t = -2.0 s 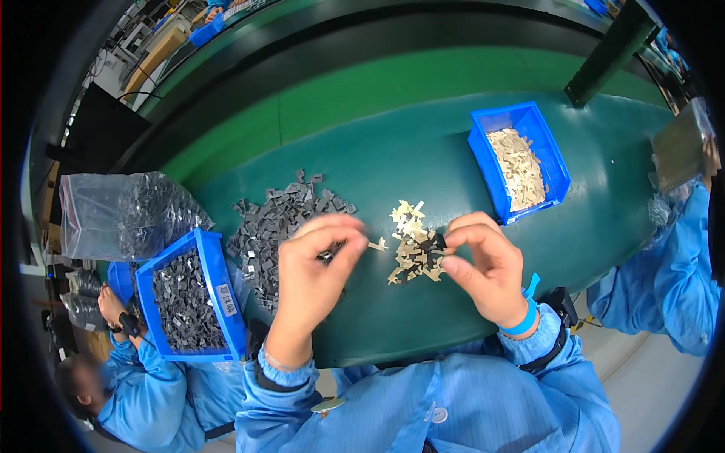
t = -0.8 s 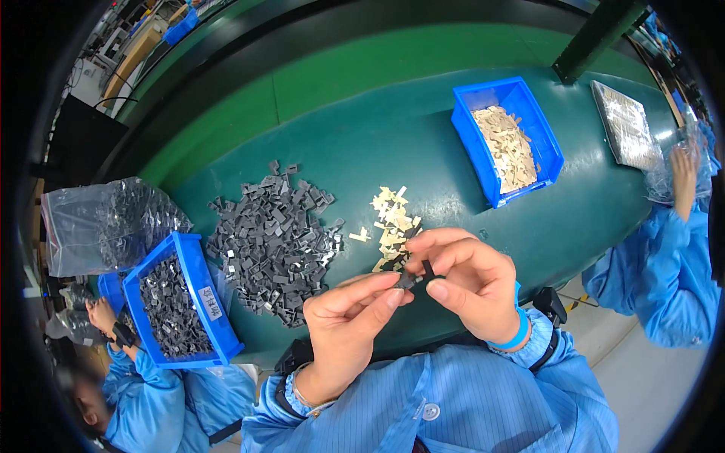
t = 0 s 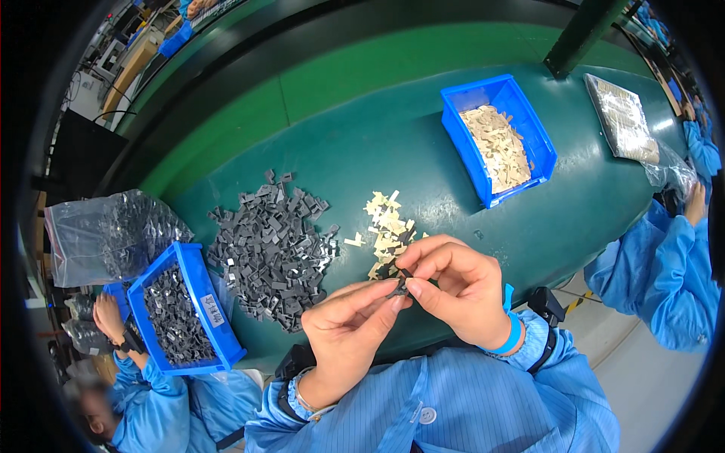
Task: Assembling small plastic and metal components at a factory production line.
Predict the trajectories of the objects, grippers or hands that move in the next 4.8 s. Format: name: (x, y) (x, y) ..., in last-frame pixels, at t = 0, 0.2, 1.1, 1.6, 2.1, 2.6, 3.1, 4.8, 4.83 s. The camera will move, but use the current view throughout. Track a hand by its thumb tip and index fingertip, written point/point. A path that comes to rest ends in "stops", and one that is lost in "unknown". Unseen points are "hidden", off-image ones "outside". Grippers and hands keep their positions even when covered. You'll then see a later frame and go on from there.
small black plastic housing: (398, 290) (400, 292) (403, 299) (406, 304) (415, 295) (214, 350) hidden hidden hidden
thin black and gold adhesive strip: (406, 275) (407, 277) (406, 292) hidden hidden hidden hidden hidden hidden
thin black and gold adhesive strip: (355, 240) (355, 240) (355, 240) (355, 240) (355, 240) (355, 240) (353, 243) (411, 289) (409, 288)
left hand: (395, 303)/(393, 280) (398, 306)/(396, 282) (392, 313)/(393, 292) (405, 316)/(406, 280) (404, 315)/(410, 283) (213, 359)/(200, 340) (214, 326)/(195, 304) (407, 301)/(415, 292) (405, 301)/(413, 293)
right hand: (412, 287)/(415, 278) (411, 289)/(417, 281) (417, 288)/(413, 291) (414, 294)/(421, 301) (431, 294)/(426, 298) (399, 275)/(401, 263) (374, 233)/(372, 235) (435, 280)/(435, 272) (440, 275)/(439, 267)

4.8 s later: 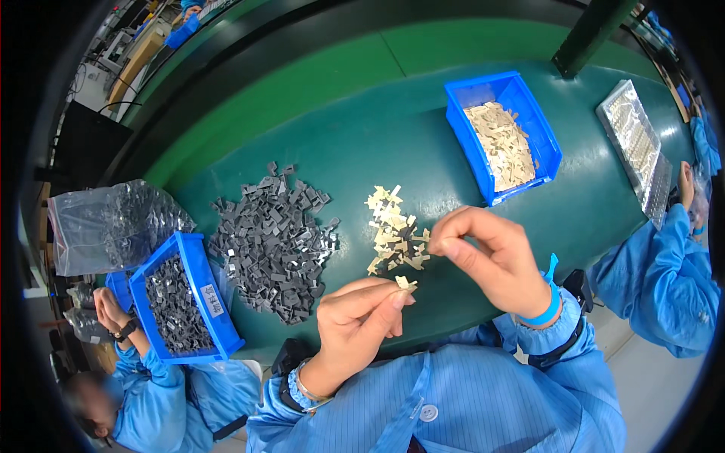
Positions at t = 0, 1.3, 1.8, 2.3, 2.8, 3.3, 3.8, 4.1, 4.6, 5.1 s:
thin black and gold adhesive strip: (406, 284) (401, 282) (405, 276) (388, 277) (399, 275) (344, 286) (357, 282) (343, 285) (319, 291) (297, 296)
left hand: (401, 297)/(410, 289) (397, 294)/(413, 289) (411, 300)/(418, 281) (384, 291)/(383, 275) (394, 290)/(392, 268) (335, 292)/(338, 287) (348, 291)/(349, 281) (365, 285)/(358, 275) (347, 293)/(339, 280) (295, 307)/(291, 290)
right hand: (437, 272)/(437, 264) (520, 147)/(524, 144) (419, 280)/(419, 272) (415, 282)/(416, 272) (408, 282)/(405, 274) (535, 136)/(537, 135) (446, 293)/(438, 282) (447, 299)/(433, 288) (462, 285)/(459, 284) (466, 282)/(462, 275)

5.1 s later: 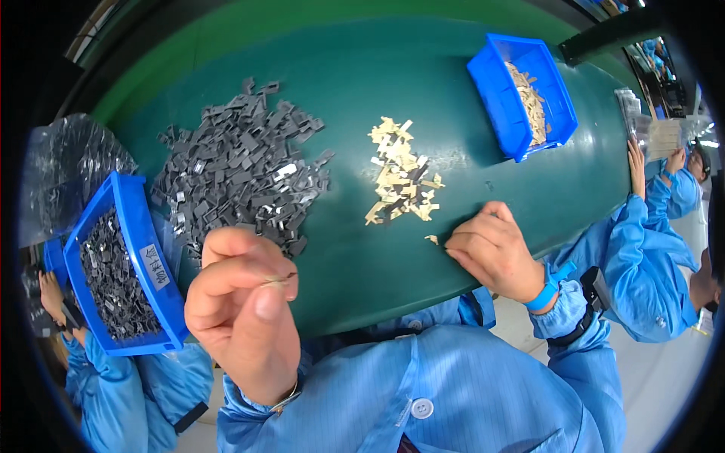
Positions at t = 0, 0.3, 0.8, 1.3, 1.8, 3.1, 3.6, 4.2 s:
thin black and gold adhesive strip: (281, 280) (272, 299) (326, 288) (426, 274) (414, 306) hidden hidden (414, 221)
left hand: (275, 296)/(264, 268) (269, 316)/(259, 292) (321, 297)/(305, 279) (398, 302)/(429, 294) (382, 318)/(407, 320) (308, 151)/(319, 127) (342, 281)/(372, 232) (368, 278)/(373, 233)
right hand: (457, 250)/(457, 242) (445, 252)/(440, 242) (555, 113)/(560, 103) (522, 196)/(521, 184) (439, 301)/(434, 290) (427, 217)/(433, 217) (427, 320)/(439, 292) (405, 268)/(418, 225)

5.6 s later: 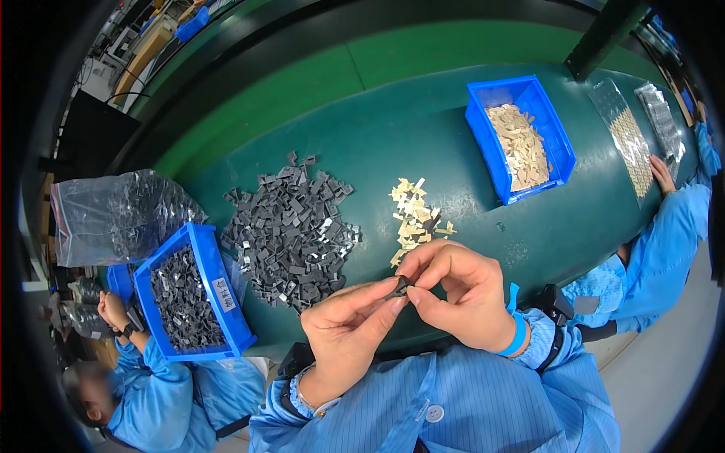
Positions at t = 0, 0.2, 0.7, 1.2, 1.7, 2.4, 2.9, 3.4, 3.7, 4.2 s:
small black plastic housing: hidden (397, 291) (393, 289) (402, 300) (417, 309) (421, 295) (148, 338) hidden hidden hidden
right hand: (410, 298)/(419, 292) (410, 298)/(420, 292) (406, 298)/(417, 292) (416, 313)/(416, 291) (423, 312)/(433, 308) (424, 302)/(435, 290) (425, 229)/(425, 222) (415, 225)/(413, 218) (420, 231)/(421, 227) (404, 283)/(406, 260)

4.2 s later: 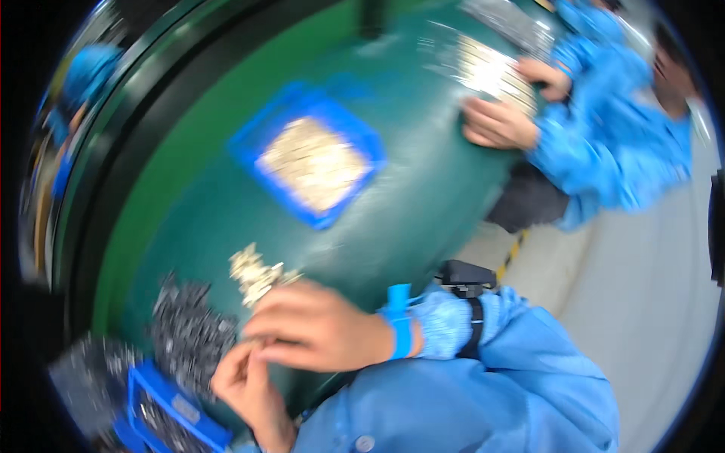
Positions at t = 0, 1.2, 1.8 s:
left hand: (259, 349)/(259, 339) (341, 353)/(329, 347) (379, 375)/(362, 368)
right hand: (274, 350)/(262, 331) (374, 354)/(372, 350) (385, 370)/(381, 372)

